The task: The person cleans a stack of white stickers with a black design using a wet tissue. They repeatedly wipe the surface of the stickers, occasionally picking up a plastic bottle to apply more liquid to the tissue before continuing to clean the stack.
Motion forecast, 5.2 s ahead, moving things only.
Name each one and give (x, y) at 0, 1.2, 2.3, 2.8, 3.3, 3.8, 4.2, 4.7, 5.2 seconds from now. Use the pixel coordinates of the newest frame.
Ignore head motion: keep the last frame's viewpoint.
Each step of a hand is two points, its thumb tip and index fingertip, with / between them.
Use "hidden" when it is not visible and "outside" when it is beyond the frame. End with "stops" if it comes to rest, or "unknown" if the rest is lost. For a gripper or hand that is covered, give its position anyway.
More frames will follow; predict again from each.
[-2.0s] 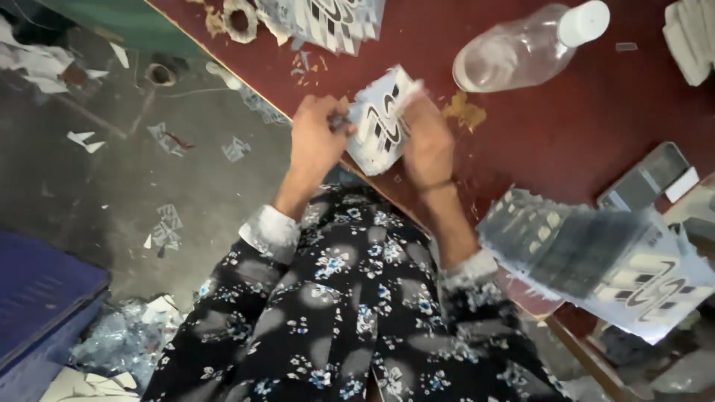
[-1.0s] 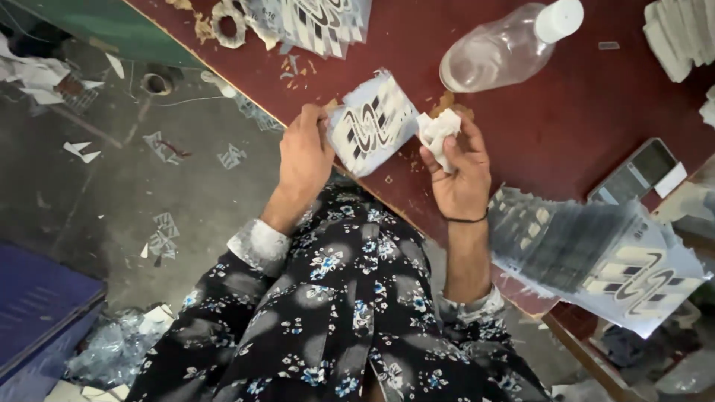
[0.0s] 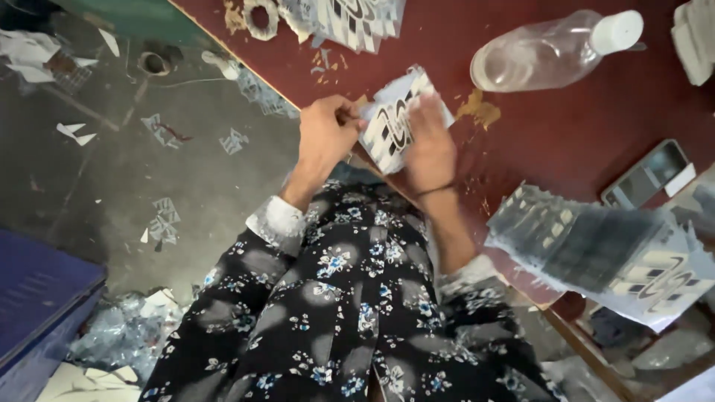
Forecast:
crumpled white tissue: (416, 105) (406, 120) (460, 128) (446, 144) (434, 149) (433, 155) (434, 151) (445, 140) (393, 117)
sticker sheet with black design: (400, 119) (400, 119) (404, 53) (372, 30) (384, 33) (369, 18) (366, 6) (339, 3) hidden
sticker sheet with black design: hidden hidden (404, 126) (404, 126) (404, 126) (404, 126) (404, 126) (408, 34) (362, 6)
left hand: (363, 120)/(355, 113) (375, 120)/(375, 101) (367, 60)/(368, 51) outside (341, 45)/(323, 34) (364, 52)/(358, 46) outside (354, 62)/(332, 47) (377, 116)/(382, 104)
right hand: (414, 138)/(407, 111) (406, 147)/(393, 128) (471, 149)/(466, 124) (451, 158)/(450, 142) (441, 161)/(436, 146) (439, 167)/(437, 152) (442, 165)/(440, 150) (449, 156)/(449, 141) (405, 150)/(401, 119)

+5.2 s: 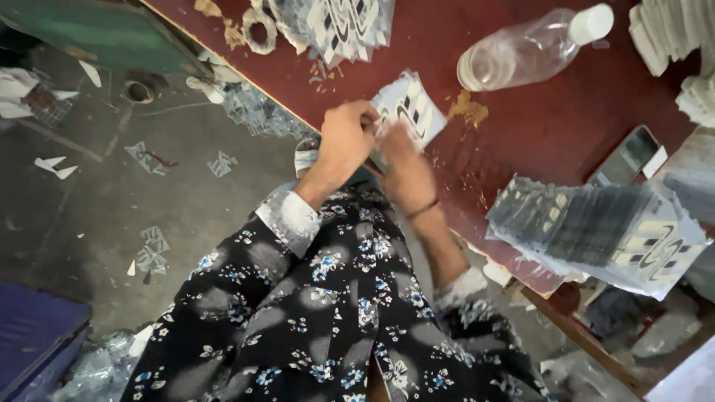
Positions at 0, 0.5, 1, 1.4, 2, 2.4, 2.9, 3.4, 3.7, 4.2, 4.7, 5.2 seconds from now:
crumpled white tissue: (385, 126) (385, 125) (458, 128) (440, 120) (406, 79) (370, 136) (425, 141) (370, 130) (378, 117) (371, 154) (423, 116) (419, 112)
sticker sheet with black design: (410, 112) (410, 112) (354, 28) (350, 28) (350, 28) (350, 28) (350, 28) hidden hidden hidden hidden hidden
sticker sheet with black design: hidden hidden (391, 124) (391, 124) (391, 124) (391, 124) (401, 88) (351, 31) (351, 31) (351, 31) hidden hidden
left hand: (371, 125)/(375, 114) (372, 122)/(372, 114) (326, 64)/(317, 40) (357, 125)/(348, 110) (357, 116)/(352, 105) (354, 120)/(353, 110) (347, 90)/(348, 79) (356, 124)/(353, 111) (359, 121)/(355, 116) (359, 121)/(360, 120) (348, 101)/(338, 82) (361, 129)/(357, 118)
right hand: (398, 157)/(393, 128) (408, 149)/(397, 128) (464, 138)/(463, 124) (442, 139)/(438, 121) (395, 124)/(387, 103) (384, 170)/(369, 141) (428, 151)/(427, 140) (394, 163)/(380, 139) (394, 138)/(385, 112) (389, 177)/(379, 155) (424, 137)/(424, 124) (394, 142)/(382, 116)

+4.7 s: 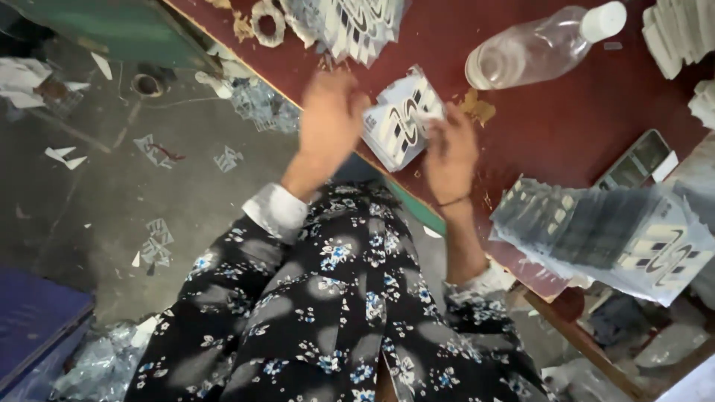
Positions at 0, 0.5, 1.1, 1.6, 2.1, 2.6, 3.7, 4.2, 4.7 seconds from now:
crumpled white tissue: (433, 114) (429, 110) (425, 105) (444, 103) (443, 117) (440, 144) hidden (430, 89) (452, 115)
sticker sheet with black design: (402, 118) (402, 118) (402, 118) (402, 118) (402, 118) (402, 63) (359, 30) stops
sticker sheet with black design: hidden hidden hidden hidden hidden (402, 127) (402, 127) (402, 127) (414, 118)
left hand: (358, 98)/(348, 78) (369, 126)/(366, 115) (364, 124)/(363, 114) (371, 129)/(372, 111) (369, 131)/(373, 111) (353, 78)/(352, 66) (377, 137)/(373, 116) (377, 136)/(370, 114) (371, 121)/(376, 108)
right hand: (434, 135)/(434, 122) (403, 140)/(392, 114) (412, 140)/(401, 120) (436, 128)/(428, 110) (450, 131)/(457, 119) (444, 149)/(450, 132) (418, 138)/(408, 121) (416, 130)/(408, 115) (450, 135)/(460, 118)

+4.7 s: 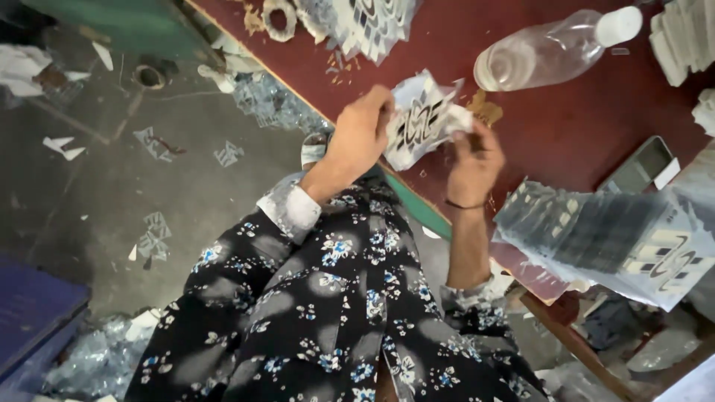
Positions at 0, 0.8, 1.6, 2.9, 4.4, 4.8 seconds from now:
crumpled white tissue: (459, 118) hidden (436, 105) (393, 139) (420, 115) (395, 132)
sticker sheet with black design: (422, 118) (367, 27) (367, 27) hidden hidden hidden
left hand: (379, 120)/(385, 106) (379, 131)/(371, 118) (376, 127)/(370, 116) (380, 126)/(382, 114) (379, 124)/(380, 102) (380, 124)/(386, 112)
right hand: (455, 137)/(466, 121) (415, 143)/(413, 121) (434, 133)/(429, 113) (406, 162)/(401, 132) (417, 146)/(413, 117) (402, 159)/(392, 134)

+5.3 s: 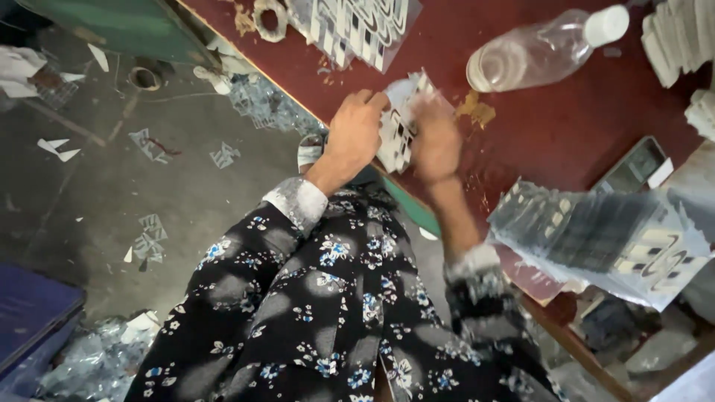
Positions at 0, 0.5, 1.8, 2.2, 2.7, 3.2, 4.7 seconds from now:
crumpled white tissue: (420, 98) hidden (390, 124) (432, 88) (438, 105) (446, 125) (430, 123)
left hand: (375, 124)/(384, 105) (381, 119)/(378, 105) (377, 127)/(377, 112) (374, 124)/(373, 117) (373, 117)/(371, 110) (385, 117)/(383, 110) (372, 122)/(368, 112)
right hand: (413, 133)/(406, 108) (419, 136)/(405, 113) (400, 149)/(393, 127) (423, 129)/(421, 111) (407, 153)/(410, 134) (444, 148)/(444, 138) (418, 151)/(418, 128)

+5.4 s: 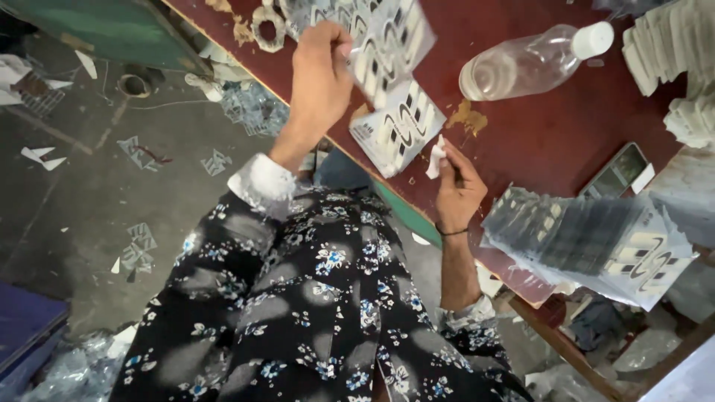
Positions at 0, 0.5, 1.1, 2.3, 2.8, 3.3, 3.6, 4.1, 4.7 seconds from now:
crumpled white tissue: (436, 159) (447, 155) (430, 122) (410, 128) (429, 126) (374, 133) (398, 105) (401, 141) (424, 133)
sticker sheet with black design: (391, 50) (375, 35) (375, 35) hidden hidden hidden hidden hidden hidden
sticker sheet with black design: hidden hidden hidden hidden hidden (395, 122) (395, 122) (395, 122) (427, 100)
left hand: (342, 53)/(345, 48) (366, 129)/(367, 110) (370, 125)/(365, 116) (365, 126)/(366, 120) (361, 112)/(352, 90) (362, 137)/(364, 120) (362, 136)/(362, 121) (351, 133)/(352, 115) (347, 108)/(347, 101)
right hand: (445, 160)/(447, 148) (453, 158)/(457, 146) (435, 135)/(438, 119) (412, 154)/(408, 136) (415, 129)/(429, 113) (389, 149)/(378, 128) (401, 135)/(388, 110) (409, 159)/(403, 140) (411, 156)/(408, 143)

